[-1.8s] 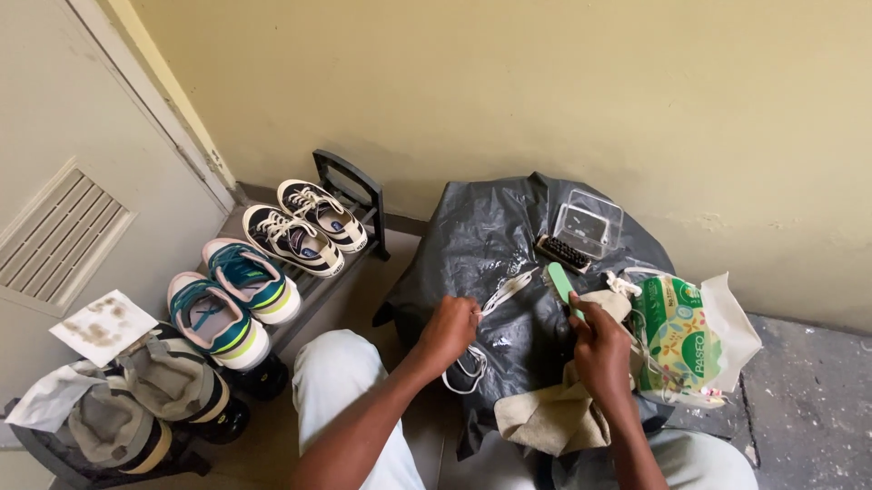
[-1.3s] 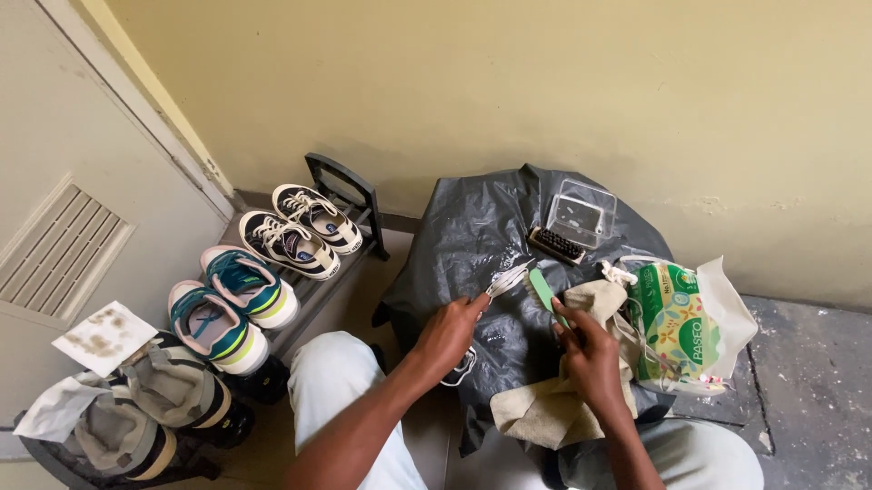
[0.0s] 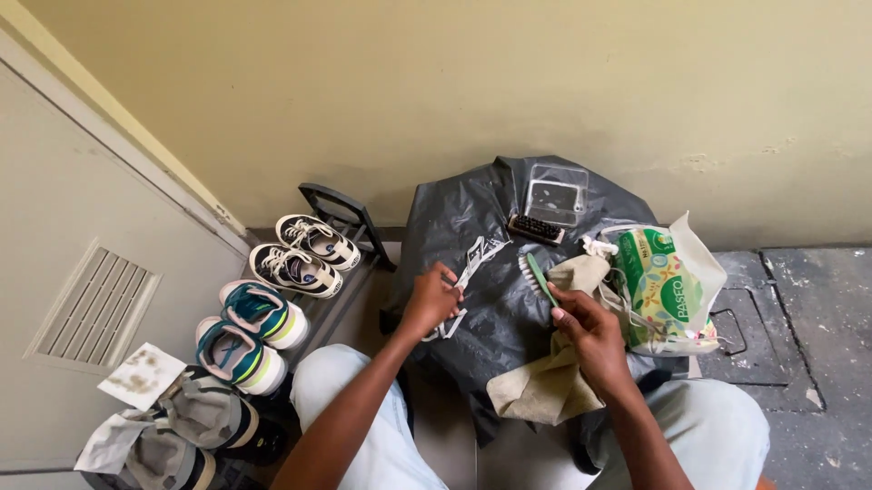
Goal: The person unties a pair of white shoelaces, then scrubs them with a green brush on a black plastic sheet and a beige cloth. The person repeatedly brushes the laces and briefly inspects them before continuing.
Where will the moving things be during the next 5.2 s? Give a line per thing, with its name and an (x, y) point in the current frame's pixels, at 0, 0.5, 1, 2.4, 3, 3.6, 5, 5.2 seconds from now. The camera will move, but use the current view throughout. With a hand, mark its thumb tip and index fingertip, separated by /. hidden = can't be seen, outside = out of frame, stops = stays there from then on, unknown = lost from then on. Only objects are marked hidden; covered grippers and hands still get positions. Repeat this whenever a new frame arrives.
green brush: (537, 276) (502, 279) (489, 256) (486, 269) (505, 251) (512, 235) (512, 252) (480, 273)
left hand: (461, 289)/(455, 281) (454, 307)/(453, 294) (461, 311)/(462, 306) stops
right hand: (552, 310)/(547, 287) (522, 308)/(510, 288) (512, 279)/(498, 262) (515, 303)/(496, 276) (531, 282)/(515, 261) (535, 261)/(521, 238) (535, 285)/(521, 260) (514, 308)/(493, 281)

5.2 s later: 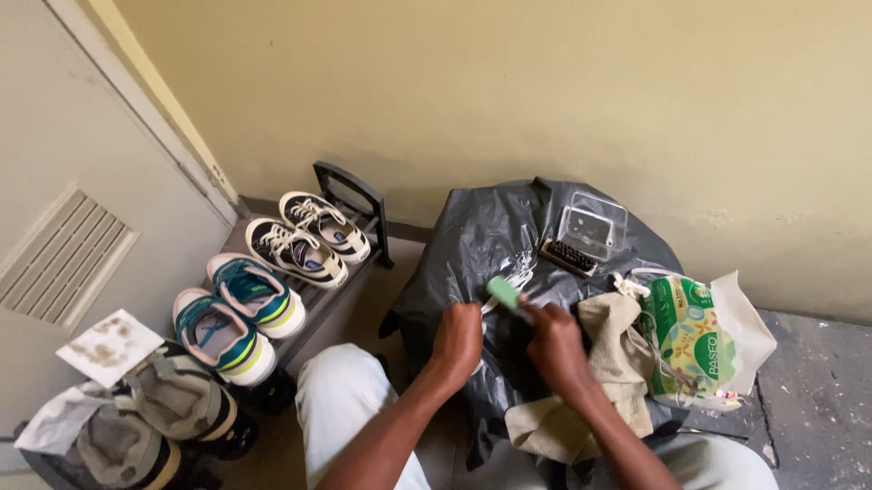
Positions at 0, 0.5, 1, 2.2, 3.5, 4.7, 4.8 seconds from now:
white shoelaces: (490, 304) (501, 299) (530, 323) (489, 275) (439, 277) (558, 299) (552, 295)
green brush: (507, 294) (600, 296) (608, 354) (709, 248) (635, 252) (582, 273) (582, 269)
beige cloth: (599, 384) (599, 384) (595, 399) (620, 343) (544, 354) (548, 346) (548, 346)
left hand: (481, 324)/(475, 321) (490, 317)/(481, 311) (563, 373)/(565, 363) (503, 304)/(518, 294) (450, 276)/(450, 267) (559, 293)/(568, 275) (540, 291)/(542, 276)
right hand: (538, 337)/(520, 305) (594, 328)/(611, 315) (620, 388)/(620, 369) (756, 289)/(739, 266) (630, 284)/(634, 285) (555, 323)/(556, 306) (561, 312)/(563, 302)

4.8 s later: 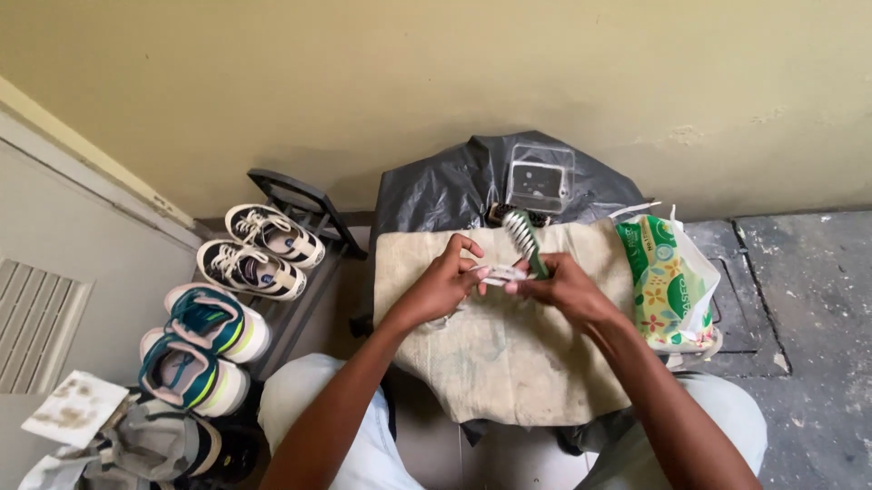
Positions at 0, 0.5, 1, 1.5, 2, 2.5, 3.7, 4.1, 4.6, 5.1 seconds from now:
white shoelaces: (496, 274) (499, 284) (496, 282) (503, 280) (485, 303) (487, 302) stops
green brush: (525, 240) (555, 199) (542, 180) (487, 292) (512, 279) (519, 281) (528, 271) (531, 268) (534, 279) (534, 279)
left hand: (482, 273)/(481, 256) (482, 306)/(491, 288) (468, 309)/(478, 301) (464, 318)/(465, 310) (455, 330)/(453, 335) stops
right hand: (508, 290)/(511, 279) (551, 242)/(573, 216) (557, 184)/(564, 174) (510, 328)/(503, 314) (523, 314)/(509, 300) (538, 317)/(529, 308) (554, 303)/(542, 294) (549, 305)/(545, 289) (548, 308)/(542, 299) (552, 309)/(547, 300)

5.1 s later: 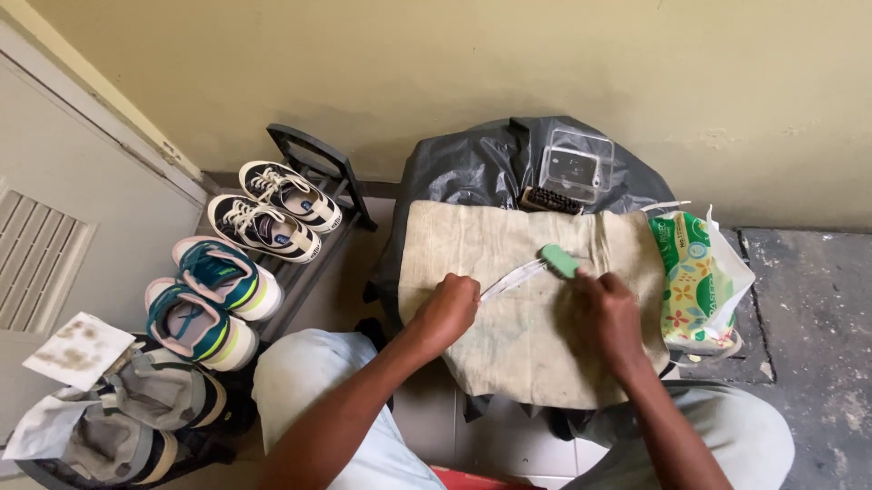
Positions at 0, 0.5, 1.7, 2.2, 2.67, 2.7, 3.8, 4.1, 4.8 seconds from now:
white shoelaces: (512, 278) (509, 279) (518, 278) (515, 279) (500, 294) (499, 296) (513, 280) stops
green brush: (560, 261) (554, 266) (570, 259) (576, 258) (507, 265) (509, 266) (559, 259) (560, 259) (540, 239)
left hand: (471, 306)/(472, 309) (470, 305)/(471, 308) (471, 306)/(474, 311) (468, 306)/(471, 312) (481, 297)/(484, 301) (480, 296)/(483, 299) (512, 286)/(495, 280) (534, 302)/(519, 271) (517, 293)/(523, 278)
right hand: (575, 293)/(571, 284) (573, 302)/(570, 291) (593, 293)/(580, 275) (590, 286)/(587, 279) (502, 305)/(499, 296) (495, 310)/(495, 300) (525, 285)/(534, 294) (526, 290)/(533, 291) (517, 256)/(521, 282)

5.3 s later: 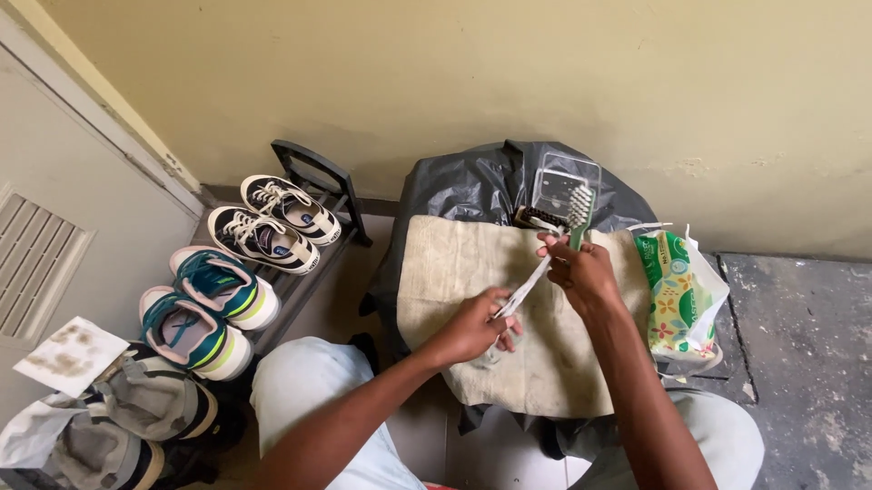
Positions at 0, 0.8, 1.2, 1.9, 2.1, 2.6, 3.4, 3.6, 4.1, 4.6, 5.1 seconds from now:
green brush: (579, 212) (603, 184) (566, 185) (519, 300) (536, 292) (519, 307) (557, 287) (568, 284) (553, 281) (588, 275) (556, 268)
left hand: (510, 318)/(511, 295) (483, 341)/(491, 313) (486, 333)/(488, 328) (481, 326)/(481, 316) (476, 331)/(481, 325) (474, 325)/(472, 327) (471, 325)/(474, 329) (471, 325)/(475, 331) (465, 321)/(469, 324) stops
right hand: (543, 238)/(552, 244) (607, 209)/(615, 202) (584, 201)/(583, 194) (543, 331)/(534, 316) (562, 328)/(552, 310) (544, 343)/(533, 332) (561, 327)/(562, 298) (579, 322)/(576, 297) (574, 305)/(567, 287) (607, 307)/(599, 291) (573, 307)/(566, 284)

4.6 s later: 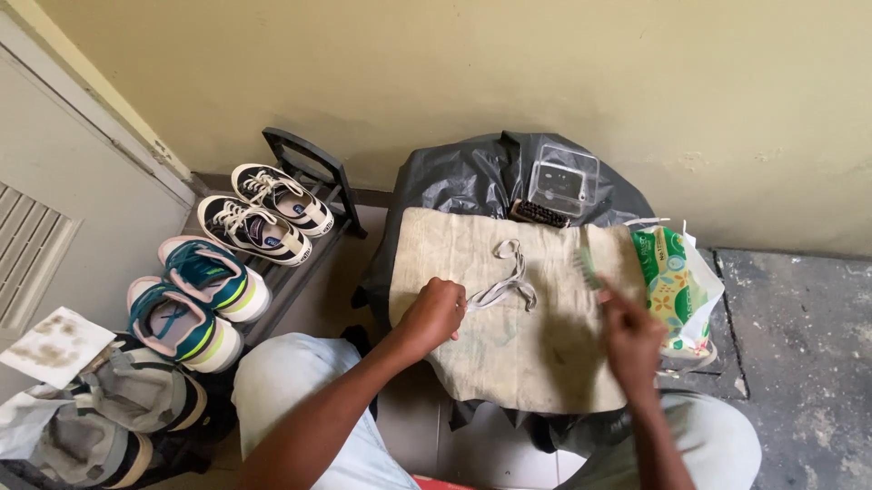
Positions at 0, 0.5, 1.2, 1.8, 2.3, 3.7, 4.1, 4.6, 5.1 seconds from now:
green brush: (587, 269) (554, 262) (528, 272) (485, 300) (563, 263) (484, 298) (554, 268) (578, 263) (566, 268)
left hand: (460, 312)/(464, 315) (460, 312)/(464, 314) (459, 314)/(463, 316) (459, 314)/(462, 318) (454, 312)/(455, 318) (451, 309)/(459, 320) (450, 311)/(456, 322) stops
right hand: (605, 302)/(597, 286) (571, 301)/(564, 278) (543, 304)/(533, 289) (511, 333)/(495, 309) (574, 297)/(567, 274) (508, 335)/(495, 308) (568, 303)/(559, 281) (585, 293)/(581, 272) (575, 308)/(572, 272)

